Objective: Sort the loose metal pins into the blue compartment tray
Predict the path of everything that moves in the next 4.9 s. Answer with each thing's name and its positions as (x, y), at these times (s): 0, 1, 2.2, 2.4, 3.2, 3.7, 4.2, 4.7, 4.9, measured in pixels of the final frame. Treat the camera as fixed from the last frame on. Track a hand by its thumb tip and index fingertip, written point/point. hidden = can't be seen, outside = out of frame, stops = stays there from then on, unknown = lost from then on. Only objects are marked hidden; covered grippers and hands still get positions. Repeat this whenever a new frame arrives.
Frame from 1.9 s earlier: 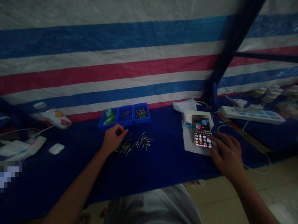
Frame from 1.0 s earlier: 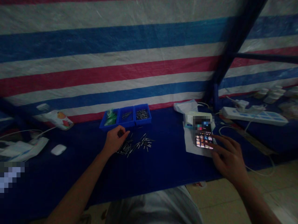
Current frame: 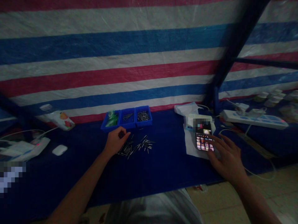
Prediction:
thin metal pin: hidden hidden hidden hidden hidden hidden (134, 136) (142, 126) (134, 121)
left hand: (130, 132)/(125, 136) (130, 133)/(126, 136) (130, 132)/(125, 136) (130, 133)/(125, 136) (130, 133)/(128, 135) (133, 137)/(132, 138) (135, 139)/(133, 136) (129, 133)/(130, 132) (128, 133)/(129, 132)
right hand: (209, 148)/(205, 141) (197, 148)/(198, 139) (204, 155)/(201, 148) (204, 155)/(201, 148) (144, 130)/(140, 124) (135, 133)/(137, 138) (136, 134)/(136, 138) (143, 123)/(145, 129) (137, 121)/(135, 126)

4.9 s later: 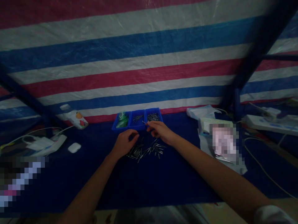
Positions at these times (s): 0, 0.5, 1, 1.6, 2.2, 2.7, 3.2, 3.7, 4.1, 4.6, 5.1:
left hand: (138, 135)/(139, 134) (141, 138)/(141, 137) (140, 138)/(141, 137) (141, 138)/(141, 137) (142, 141)/(142, 138) (143, 142)/(144, 140) (142, 144)/(145, 142) (142, 143)/(146, 141) (142, 142)/(143, 140) (142, 136)/(141, 135) (142, 135)/(141, 131)
right hand: (147, 123)/(146, 128) (154, 133)/(150, 134) (155, 135)/(146, 133) (147, 125)/(150, 134) (168, 144)/(165, 137) (195, 139)/(199, 124) (149, 147)/(148, 144) (149, 145)/(147, 145) (146, 146)/(147, 145) (145, 141)/(146, 139) (145, 136)/(145, 137)

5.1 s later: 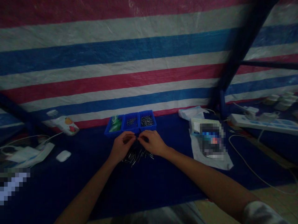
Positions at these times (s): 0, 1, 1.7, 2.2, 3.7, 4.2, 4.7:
thin metal pin: (137, 138) (135, 127) hidden hidden hidden hidden hidden
left hand: (136, 138)/(134, 134) (124, 131)/(124, 128) (135, 145)/(137, 147) (134, 147)/(139, 147) (132, 146)/(137, 142) (130, 148)/(134, 143) (133, 146)/(134, 138)
right hand: (139, 139)/(139, 140) (137, 128)/(135, 130) (138, 146)/(138, 147) (138, 148)/(138, 148) (143, 146)/(143, 146) (141, 145)/(140, 145) (137, 146)/(134, 142)

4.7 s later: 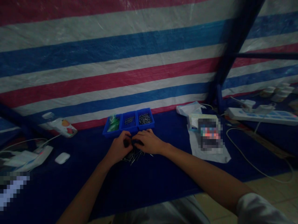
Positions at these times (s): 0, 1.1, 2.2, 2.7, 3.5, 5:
left hand: (131, 145)/(132, 136) (129, 134)/(126, 127) (135, 142)/(139, 140) (137, 143)/(139, 140) (135, 140)/(136, 139) (118, 130)/(119, 130)
right hand: (136, 145)/(132, 141) (137, 128)/(139, 133) (137, 146)/(138, 144) (139, 142)/(139, 143) (143, 137)/(139, 139) (139, 127)/(143, 134)

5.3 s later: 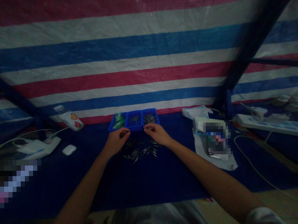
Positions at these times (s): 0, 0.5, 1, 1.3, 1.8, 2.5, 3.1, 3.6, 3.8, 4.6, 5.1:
pile of loose metal pins: (139, 151) (139, 151) (137, 153) (138, 146) (139, 144) (141, 147) stops
thin metal pin: hidden hidden hidden hidden hidden hidden hidden hidden hidden (138, 138) (144, 133)
left hand: (130, 133)/(131, 132) (122, 134)/(121, 136) (136, 160)/(133, 138) (143, 155)/(141, 134) (141, 150)/(141, 134) (139, 148)/(140, 136) (139, 149)/(141, 137) (139, 148)/(141, 138) (138, 146)/(140, 137) (135, 140)/(139, 140) (132, 137)/(136, 134)
right hand: (144, 130)/(142, 129) (142, 140)/(142, 141) (143, 159)/(143, 140) (137, 149)/(137, 136) (144, 141)/(142, 138) (146, 142)/(143, 141) (144, 142)/(140, 142) (144, 139)/(138, 139) (141, 137)/(137, 137) (141, 135)/(137, 136) (145, 128)/(147, 135)

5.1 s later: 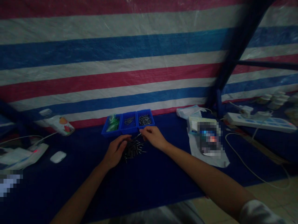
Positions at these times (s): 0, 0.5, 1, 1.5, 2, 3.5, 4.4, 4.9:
thin metal pin: hidden hidden hidden (133, 141) (142, 137) hidden hidden hidden
left hand: (127, 140)/(131, 136) (132, 143)/(133, 140) (134, 147)/(137, 143) (132, 144)/(134, 144) (131, 143)/(133, 142) (134, 147)/(135, 143) (129, 142)/(129, 142) (126, 140)/(127, 136)
right hand: (140, 129)/(142, 137) (140, 144)/(137, 141) (141, 143)/(137, 143) (134, 142)/(132, 138) (142, 127)/(146, 136) (143, 144)/(136, 143) (135, 136)/(139, 143) (136, 134)/(139, 140)

